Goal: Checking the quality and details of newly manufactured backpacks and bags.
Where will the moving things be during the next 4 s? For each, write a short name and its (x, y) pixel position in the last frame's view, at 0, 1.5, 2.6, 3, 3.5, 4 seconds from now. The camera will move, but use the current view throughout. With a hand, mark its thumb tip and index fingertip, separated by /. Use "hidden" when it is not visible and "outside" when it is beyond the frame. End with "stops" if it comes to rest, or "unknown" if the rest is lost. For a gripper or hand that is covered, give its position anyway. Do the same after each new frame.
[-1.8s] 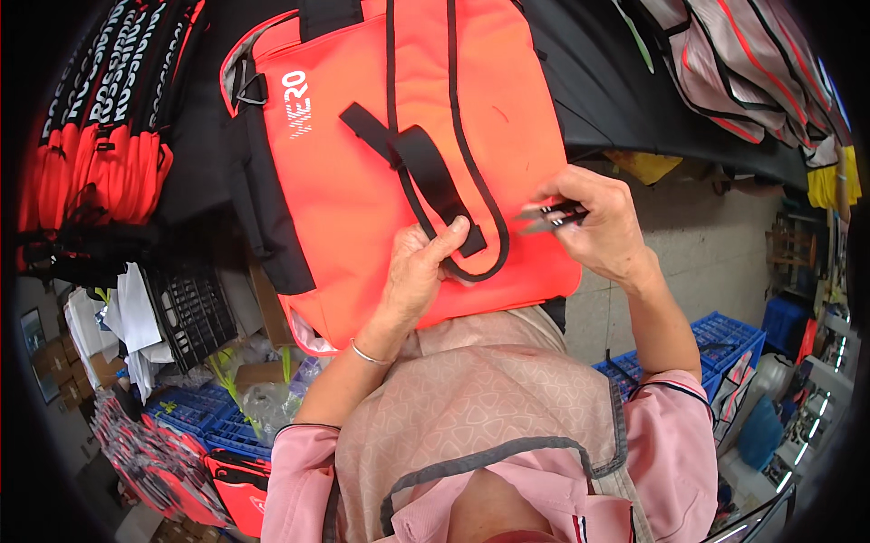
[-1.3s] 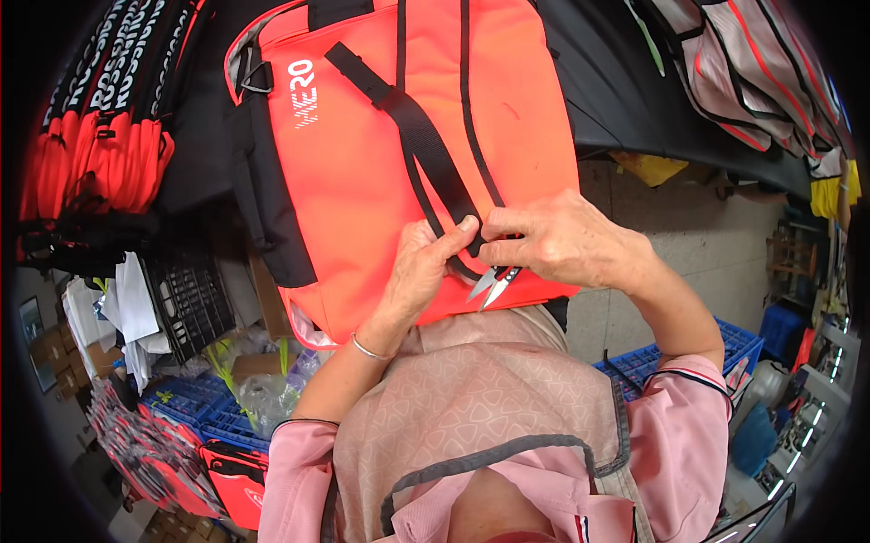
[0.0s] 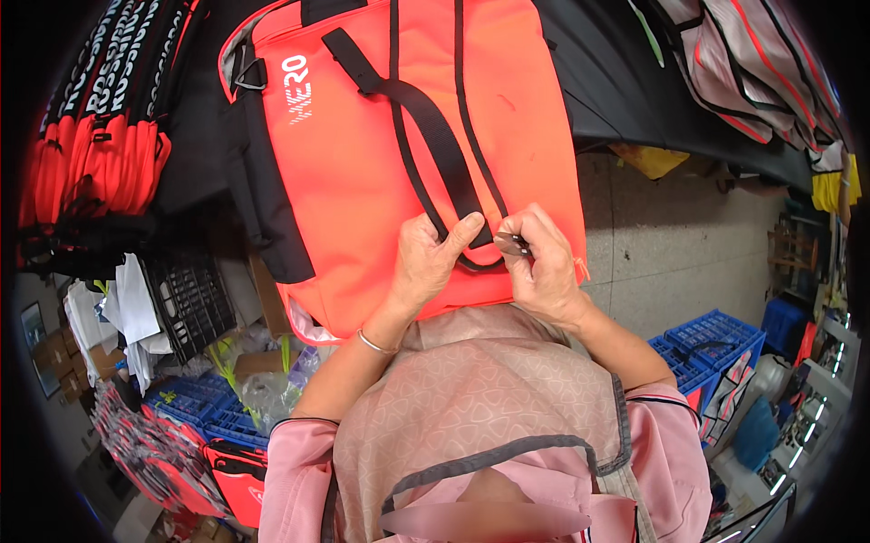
neon red HERO backpack: (411, 147) (406, 135) stops
black-handled thread snips: (513, 244) (503, 273) (509, 241) (504, 234) (501, 234) hidden
left hand: (476, 217)/(470, 237) (476, 211)/(468, 239) (466, 202)/(467, 235) stops
right hand: (512, 247)/(508, 234) (497, 253)/(506, 240) (520, 256)/(523, 223) (518, 245)/(516, 219) (529, 234)/(519, 223) (531, 247)/(522, 233)

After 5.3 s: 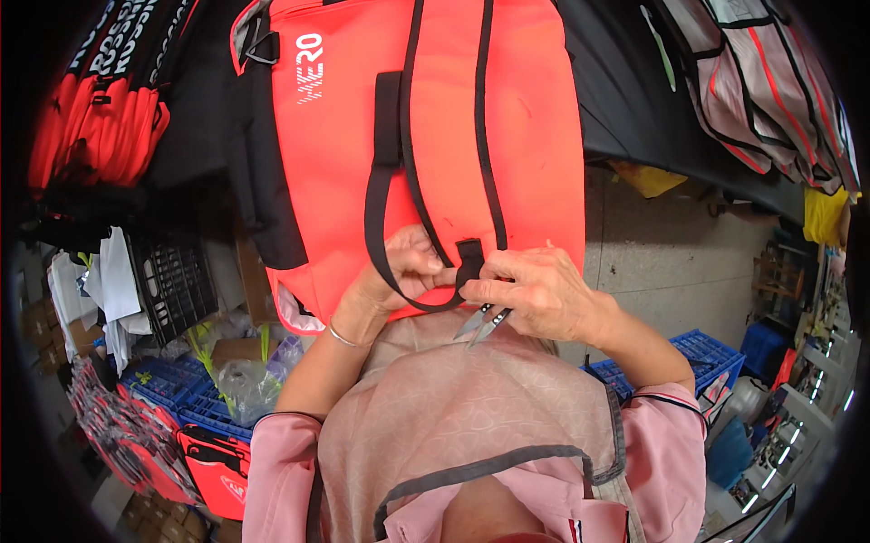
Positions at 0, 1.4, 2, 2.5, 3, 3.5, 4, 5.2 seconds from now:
black-handled thread snips: (487, 319) (516, 272) (520, 243) (513, 260) (505, 248) (566, 211) (534, 235) (541, 232)
left hand: (445, 265)/(467, 241) (482, 246)/(460, 200) (479, 241)/(461, 210) (485, 240)/(462, 208) (476, 238)/(464, 213) (475, 223)/(452, 189) (491, 235)/(463, 191) (504, 231)/(481, 204)
right hand: (493, 306)/(474, 297) (513, 244)/(512, 231) (513, 235)/(516, 227) (506, 233)/(517, 219) (509, 229)/(517, 223) (528, 200)/(530, 207) (520, 237)/(537, 216) (533, 234)/(552, 231)

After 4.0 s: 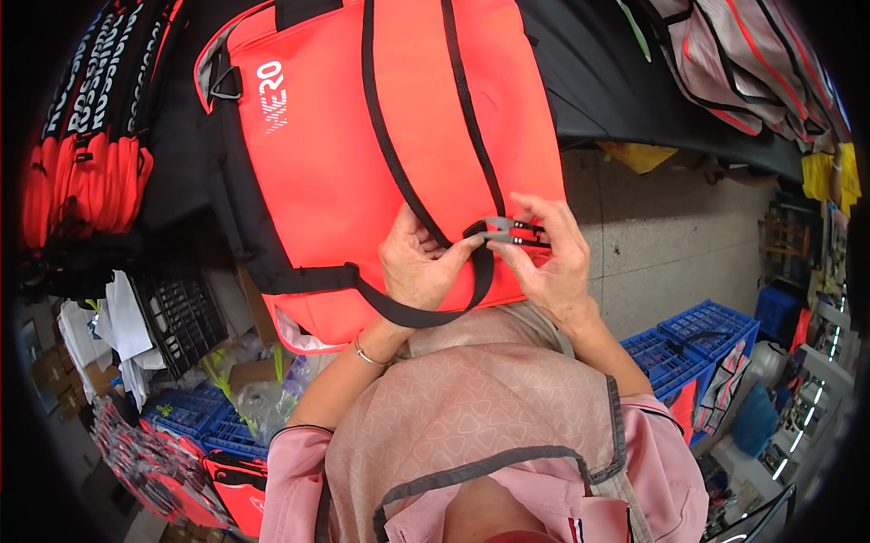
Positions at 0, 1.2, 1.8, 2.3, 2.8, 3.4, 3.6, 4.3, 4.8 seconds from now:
neon red HERO backpack: (391, 147) (393, 146) (390, 148) (412, 150) (448, 147) (404, 140) stops
black-handled thread snips: (517, 232) (523, 227) (562, 219) (436, 205) (459, 153) (564, 224) (563, 238) (552, 238) (553, 235)
left hand: (475, 237)/(441, 196) (487, 231)/(459, 208) (483, 240)/(454, 205) (430, 233)/(419, 223) (454, 205)/(437, 189) (469, 228)/(491, 217) (474, 230)/(496, 217) (481, 240)/(493, 221) (475, 238)/(490, 221)
right hand: (504, 235)/(517, 212) (515, 231)/(535, 226) (548, 219)/(550, 213) (423, 209)/(437, 197) (441, 159)/(461, 164) (552, 226)/(564, 202) (552, 243)/(571, 231) (545, 236)/(563, 245) (541, 235)/(560, 237)

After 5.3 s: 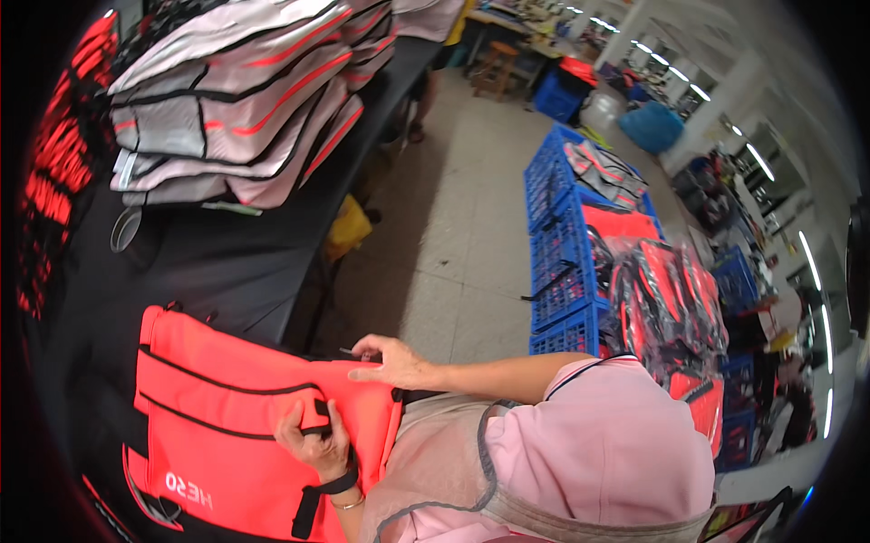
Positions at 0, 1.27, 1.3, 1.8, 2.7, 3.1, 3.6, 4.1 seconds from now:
neon red HERO backpack: (252, 428) (320, 397) (320, 397) (301, 397) (250, 437) (263, 433) (255, 464) (250, 448)
black-handled thread snips: (364, 356) (393, 367) (393, 368) (390, 358) (385, 336) (402, 326) (326, 295) (166, 374)
left hand: (327, 406)/(314, 409) (346, 349)/(333, 352) (346, 350)/(333, 352) (337, 368)/(326, 371) outside/(389, 526) (359, 489)/(348, 461) (274, 445)/(228, 434) (165, 439)/(140, 425)
right hand: (353, 376)/(357, 354) (336, 385)/(332, 372) (336, 385)/(332, 372) (333, 387)/(332, 373) (378, 356)/(379, 352) (388, 344)/(388, 340) (313, 308)/(320, 309) (166, 373)/(156, 370)

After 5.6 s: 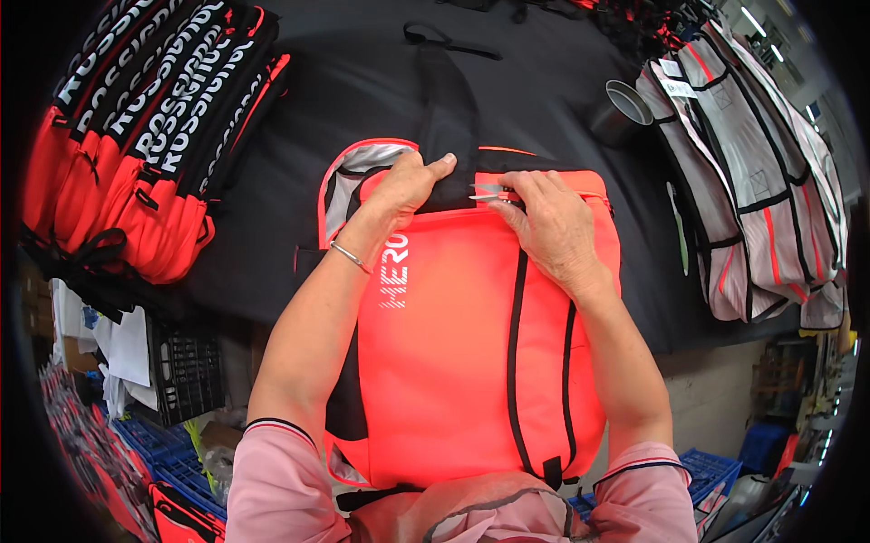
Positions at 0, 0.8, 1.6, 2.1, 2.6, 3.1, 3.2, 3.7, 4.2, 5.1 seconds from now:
neon red HERO backpack: (469, 319) (468, 319) (467, 318) (464, 339) (452, 372) (431, 363) (435, 361) (459, 352) stops
black-handled thread snips: (500, 193) (485, 195) (488, 194) (544, 111) (529, 357) (574, 374) (559, 368) (521, 386) (503, 418) (505, 416)
left hand: (451, 153)/(435, 178) (453, 154)/(437, 173) (451, 152)/(436, 169) (459, 196)/(445, 227) (384, 254)/(427, 256) (502, 438)/(510, 399) (502, 445)/(499, 421) (472, 419)/(471, 400) stops
right hand: (493, 206)/(513, 188) (489, 202)/(504, 197) (489, 200)/(504, 189) (506, 95)/(517, 91) (492, 349)/(502, 319) (543, 367)/(543, 369) (524, 369)/(527, 374) (520, 399)/(518, 376) (501, 424)/(514, 413) (503, 418)/(514, 411)

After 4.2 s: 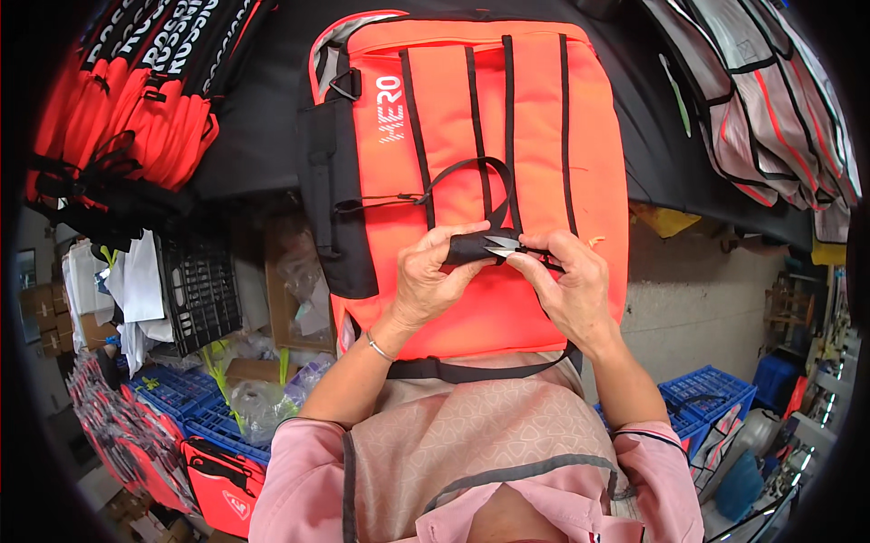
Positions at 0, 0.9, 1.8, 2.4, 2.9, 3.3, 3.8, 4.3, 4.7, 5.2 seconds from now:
black-handled thread snips: (519, 250) (522, 252) (541, 273) (542, 265) (541, 267) (485, 358) (538, 272) (498, 250) (493, 249) (503, 329)
left hand: (488, 259)/(490, 240) (488, 260)/(488, 240) (474, 337)/(481, 308) (474, 322)/(480, 297) (478, 330)/(484, 315) (464, 296)/(471, 308) (465, 293)/(474, 308) (464, 297)/(476, 299) (493, 285)/(490, 299) (483, 267)/(462, 310)
right hand: (518, 257)/(530, 244) (519, 255)/(531, 246) (518, 278)/(528, 255) (519, 273)/(525, 249) (518, 267)/(522, 249) (517, 346)/(496, 335) (501, 288)/(514, 272) (480, 267)/(502, 266) (476, 268)/(488, 266) (517, 325)/(502, 307)

